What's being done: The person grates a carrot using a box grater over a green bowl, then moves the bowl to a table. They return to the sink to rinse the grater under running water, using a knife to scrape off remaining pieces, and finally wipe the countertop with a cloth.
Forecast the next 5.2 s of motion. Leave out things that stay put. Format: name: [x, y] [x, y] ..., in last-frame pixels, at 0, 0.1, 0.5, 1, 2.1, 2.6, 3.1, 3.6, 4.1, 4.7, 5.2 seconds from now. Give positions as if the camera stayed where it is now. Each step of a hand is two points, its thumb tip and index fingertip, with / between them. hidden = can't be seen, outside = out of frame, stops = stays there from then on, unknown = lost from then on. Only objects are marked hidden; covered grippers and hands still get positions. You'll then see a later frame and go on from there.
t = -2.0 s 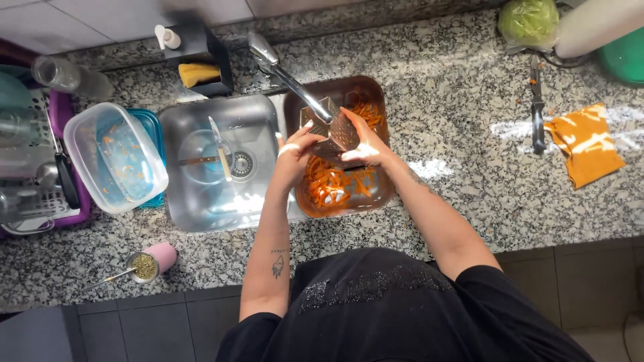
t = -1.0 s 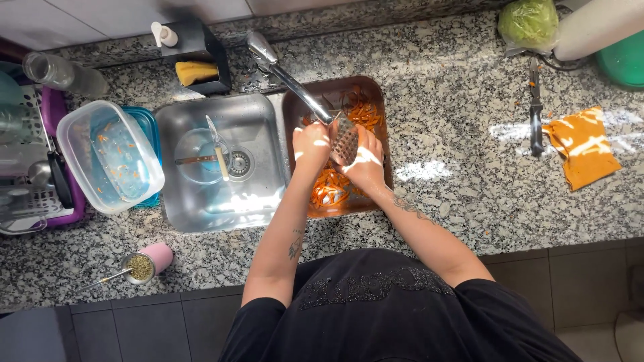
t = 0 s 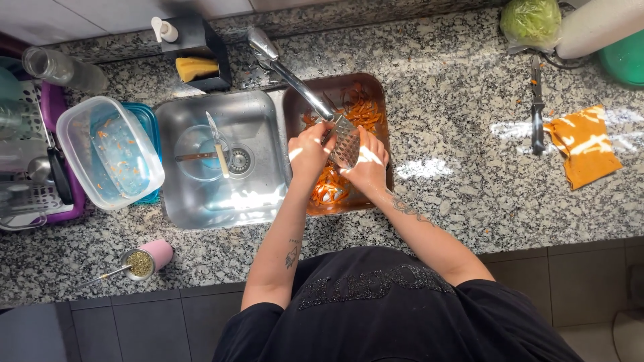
metal box grater: [343, 142] [341, 141] [338, 143] [343, 162] [326, 152] [340, 139] [339, 140] [349, 130] [321, 127] [313, 134] [308, 136]
left hand: [333, 137]/[331, 129] [335, 145]/[330, 128] [340, 144]/[335, 132] [328, 135]/[326, 131] [317, 130]/[311, 128] [331, 139]/[312, 113] [330, 167]/[322, 126] [327, 147]/[321, 120] [323, 132]/[290, 114] [311, 120]/[317, 122] [304, 128]/[307, 126]
right hand: [343, 168]/[360, 128] [342, 168]/[358, 124] [333, 169]/[349, 119] [340, 187]/[362, 138] [341, 180]/[330, 128] [352, 170]/[351, 117] [351, 170]/[360, 122] [338, 160]/[375, 124] [326, 159]/[349, 102] [306, 155]/[303, 118] [335, 130]/[337, 111]

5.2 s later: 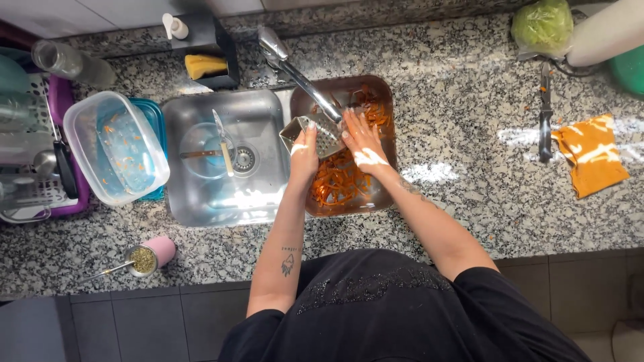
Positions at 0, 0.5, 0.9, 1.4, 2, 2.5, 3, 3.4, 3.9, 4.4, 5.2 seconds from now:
metal box grater: [314, 136] [312, 139] [311, 141] [312, 140] [311, 139] [313, 138] [311, 139] [312, 140] [309, 141] [312, 143] [300, 159]
black-handled knife: [544, 113] [544, 113] [544, 113] [544, 113] [544, 113] [544, 113] [544, 113] [544, 113] [544, 113] [544, 113] [494, 162]
left hand: [311, 128]/[314, 125] [309, 139]/[320, 155] [310, 143]/[319, 160] [315, 144]/[321, 160] [309, 144]/[318, 158] [316, 146]/[321, 161] [312, 147]/[317, 161] [312, 148]/[318, 162] [306, 146]/[311, 161] [300, 147]/[306, 156] [303, 168]/[308, 181]
right hand: [341, 130]/[344, 112] [346, 117]/[348, 119] [348, 134]/[346, 121] [345, 122]/[350, 118] [352, 130]/[352, 126] [347, 121]/[348, 118] [349, 126]/[347, 120] [349, 128]/[350, 122] [347, 124]/[349, 124] [361, 140]/[361, 124] [482, 175]/[493, 155]

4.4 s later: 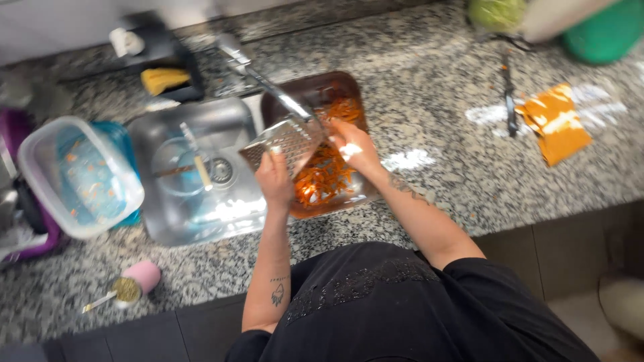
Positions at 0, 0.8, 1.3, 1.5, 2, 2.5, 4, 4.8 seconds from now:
metal box grater: [285, 147] [275, 165] [279, 182] [282, 183] [287, 182] [282, 173] [283, 148] [314, 131]
black-handled knife: [509, 96] [464, 141] [331, 190] [330, 191] [324, 185] [330, 189] [442, 144] [442, 144]
left hand: [274, 153]/[282, 160] [279, 174]/[285, 186] [299, 194]/[301, 205] [303, 196]/[304, 206] [308, 197]/[308, 207] [305, 191]/[304, 203] [293, 180]/[290, 186] [289, 159]/[287, 152]
right hand: [334, 137]/[332, 121] [455, 157]/[464, 136] [353, 200]/[337, 184] [351, 200]/[336, 181] [342, 208]/[332, 185] [345, 207]/[337, 188] [311, 97]/[309, 108] [350, 97]/[361, 93]

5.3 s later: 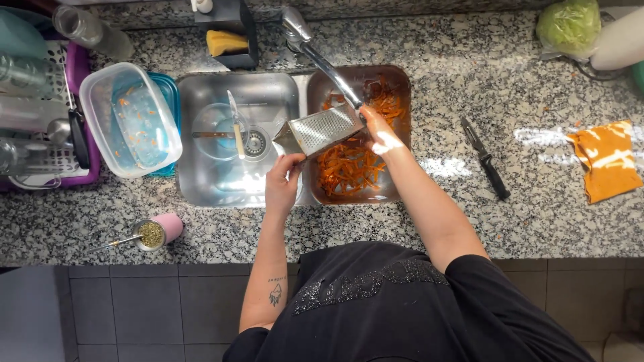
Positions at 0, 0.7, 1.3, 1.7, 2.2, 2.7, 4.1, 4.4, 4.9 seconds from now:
metal box grater: [320, 132] [360, 122] [361, 121] [354, 141] [354, 141] [358, 138] [347, 141] [361, 152] [361, 170]
left hand: [303, 164]/[306, 158] [319, 115]/[324, 115] [366, 125]/[363, 116] [346, 110]/[344, 113] [327, 114]/[327, 102] [332, 119]/[331, 111] [335, 178]/[317, 146] [358, 204]/[346, 147] [362, 199]/[355, 148]
right hand: [360, 103]/[360, 108] [394, 124]/[409, 119] [352, 151]/[381, 116] [346, 150]/[365, 122] [352, 168]/[377, 131] [358, 146]/[383, 122] [338, 163]/[372, 123] [380, 134]/[365, 154] [406, 111]/[409, 117]

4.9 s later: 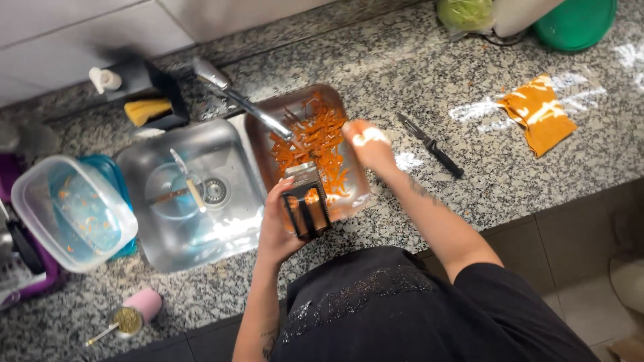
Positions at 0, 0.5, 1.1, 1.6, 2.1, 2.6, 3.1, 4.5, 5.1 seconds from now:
metal box grater: [305, 201] [281, 190] [265, 198] [254, 205] [266, 201] [271, 235] [304, 211] [328, 50] [328, 50]
orange cloth: [538, 114] [538, 114] [538, 114] [538, 114] [538, 114] [538, 114] [538, 114] [560, 127] [581, 149]
left hand: [316, 228]/[291, 184] [297, 218]/[261, 174] [282, 222]/[246, 184] [273, 228]/[233, 192] [278, 225]/[245, 183] [285, 260]/[246, 218] [323, 244]/[276, 203] [320, 170]/[319, 171] [329, 177]/[332, 172]
right hand: [338, 128]/[345, 130] [356, 16]/[389, 10] [344, 48]/[351, 32] [262, 70]/[259, 52] [271, 149]/[268, 148] [283, 140]/[281, 139] [323, 204]/[323, 198] [549, 123]/[556, 117] [508, 64]/[501, 78]

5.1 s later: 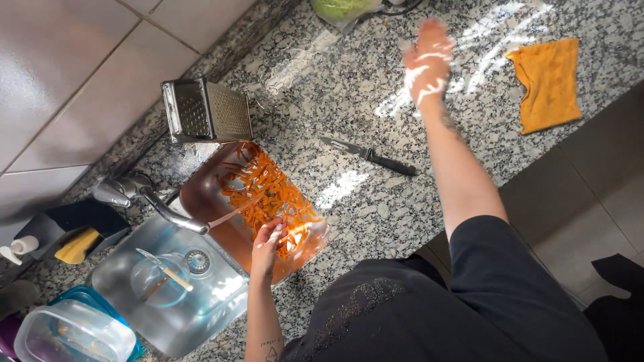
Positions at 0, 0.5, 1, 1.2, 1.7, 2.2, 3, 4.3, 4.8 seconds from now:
black-handled knife: [368, 155] [368, 155] [368, 155] [368, 155] [368, 155] [368, 155] [217, 223] [223, 215] [147, 303]
left hand: [278, 230]/[281, 221] [276, 245]/[276, 236] [257, 249]/[257, 242] [226, 244]/[219, 241] [242, 248]/[244, 243] [251, 260]/[254, 254] [247, 285]/[248, 277] [231, 241]/[214, 233] [147, 320]/[135, 316]
right hand: [415, 38]/[417, 52] [275, 139]/[266, 113] [254, 217]/[245, 199] [222, 213]/[222, 208] [193, 205]/[203, 202] [322, 190]/[308, 183] [215, 226]/[213, 220] [212, 242]/[223, 217] [261, 267]/[258, 251]

